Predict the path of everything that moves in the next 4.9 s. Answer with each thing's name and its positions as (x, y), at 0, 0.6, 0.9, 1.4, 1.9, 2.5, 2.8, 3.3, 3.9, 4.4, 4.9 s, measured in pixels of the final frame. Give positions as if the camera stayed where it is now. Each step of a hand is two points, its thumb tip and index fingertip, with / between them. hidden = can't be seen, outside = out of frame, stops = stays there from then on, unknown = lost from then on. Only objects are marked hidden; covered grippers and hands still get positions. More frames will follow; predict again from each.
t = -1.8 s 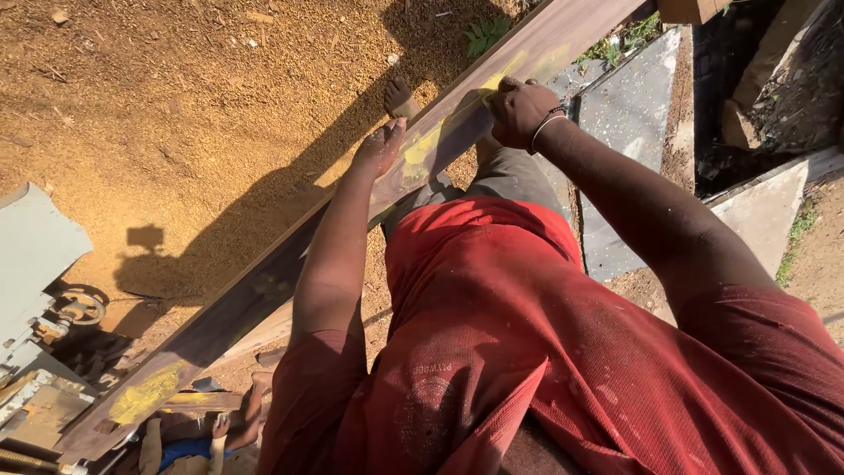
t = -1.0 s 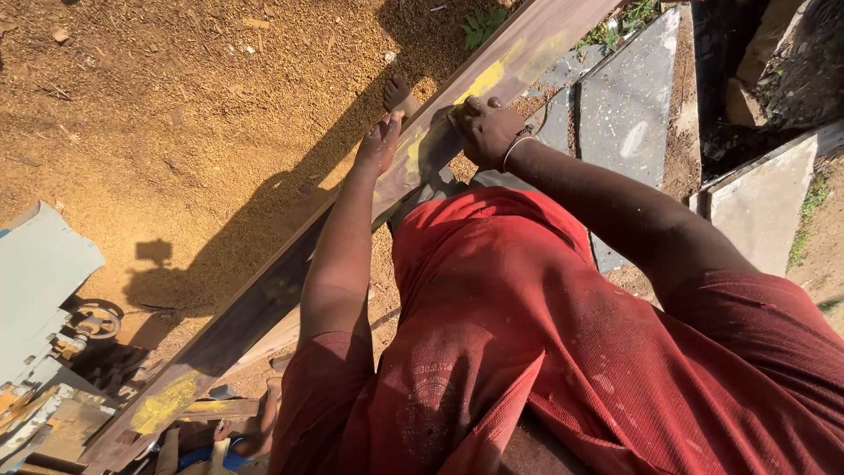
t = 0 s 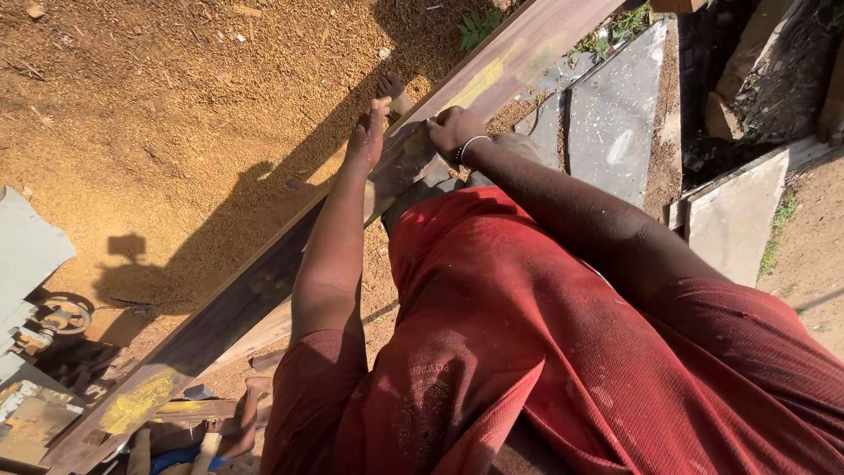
flat putty scraper with yellow filler: (433, 124) (465, 143) (426, 151) (427, 146) (448, 126) (479, 93) (437, 120) (420, 179) (499, 70) (521, 60) (504, 49)
left hand: (374, 101)/(386, 99) (364, 141)/(353, 138) (369, 138)/(356, 141) (377, 141)/(361, 147) (373, 145)/(362, 150) (375, 142)/(367, 145) (373, 140)/(370, 147) (361, 134)/(354, 144) (358, 129)/(350, 140) stops
right hand: (427, 127)/(445, 135) (472, 156)/(459, 133) (437, 184)/(429, 150) (433, 175)/(433, 162) (455, 152)/(453, 135) (471, 104)/(483, 89) (427, 128)/(443, 119) (420, 171)/(413, 168) (509, 100)/(500, 65) (532, 83)/(525, 67) (497, 57)/(520, 55)

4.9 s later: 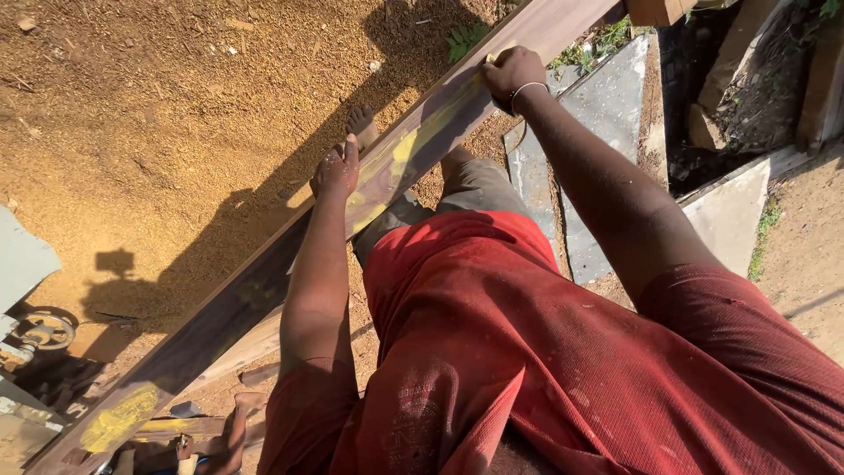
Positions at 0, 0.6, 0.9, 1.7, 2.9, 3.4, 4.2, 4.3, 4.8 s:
flat putty scraper with yellow filler: (493, 59) (534, 119) (610, 17) outside (580, 41) outside outside outside outside
left hand: (351, 133)/(344, 150) (346, 134)/(335, 152) (389, 106)/(361, 116) outside outside outside stops
right hand: (486, 67)/(508, 65) (538, 102)/(527, 94) (604, 49)/(611, 15) (584, 7)/(591, 7) (590, 32)/(572, 35) outside outside outside outside

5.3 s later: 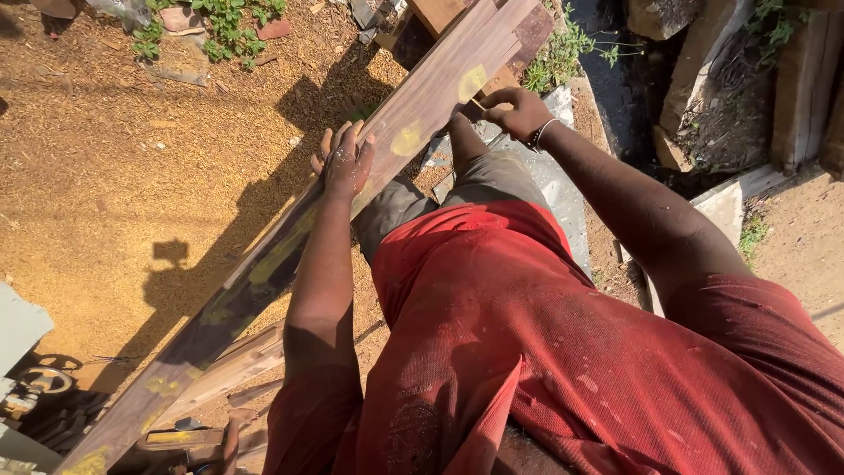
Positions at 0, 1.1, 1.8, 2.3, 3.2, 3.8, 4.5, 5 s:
flat putty scraper with yellow filler: (483, 108) (500, 132) (517, 151) (563, 172) outside (577, 6) outside outside
left hand: (373, 143)/(362, 127) (369, 210)/(343, 205) (470, 287)/(465, 285) (437, 281)/(436, 278) (511, 198)/(503, 197) (546, 149)/(538, 150) (514, 33)/(507, 37) (527, 0)/(501, 32)
right hand: (489, 119)/(484, 111) (503, 146)/(491, 124) (524, 160)/(514, 141) (572, 182)/(555, 166) outside (562, 10)/(540, 8) outside outside

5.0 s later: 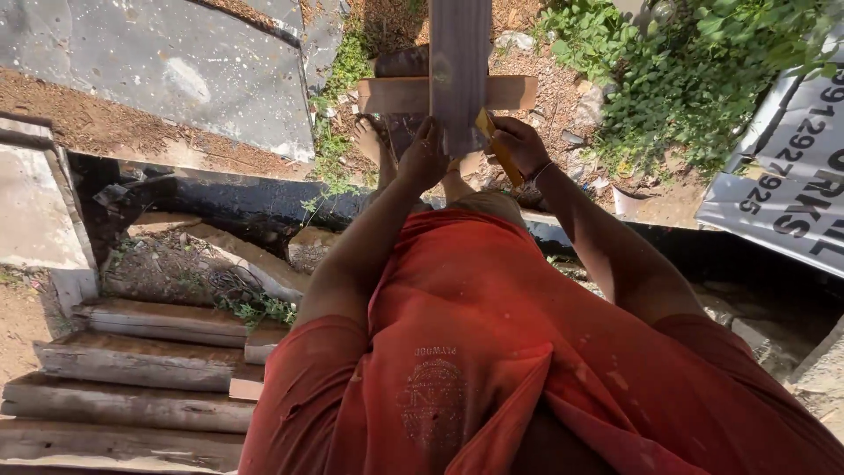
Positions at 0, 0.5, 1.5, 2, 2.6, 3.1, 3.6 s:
flat putty scraper with yellow filler: (498, 146) (477, 121) (473, 118) (472, 102) (467, 110) (469, 140) (433, 120)
left hand: (446, 152)/(440, 123) (430, 179)/(431, 152) (447, 176)/(444, 156) (441, 178)/(438, 157) (418, 164)/(415, 150) (383, 166)/(375, 156) (353, 166)/(352, 158)
right hand: (498, 132)/(488, 120) (495, 147)/(478, 127) (494, 140)/(474, 128) (492, 117)/(480, 103) (463, 129)/(476, 112) (456, 165)/(459, 146) (414, 131)/(437, 111)

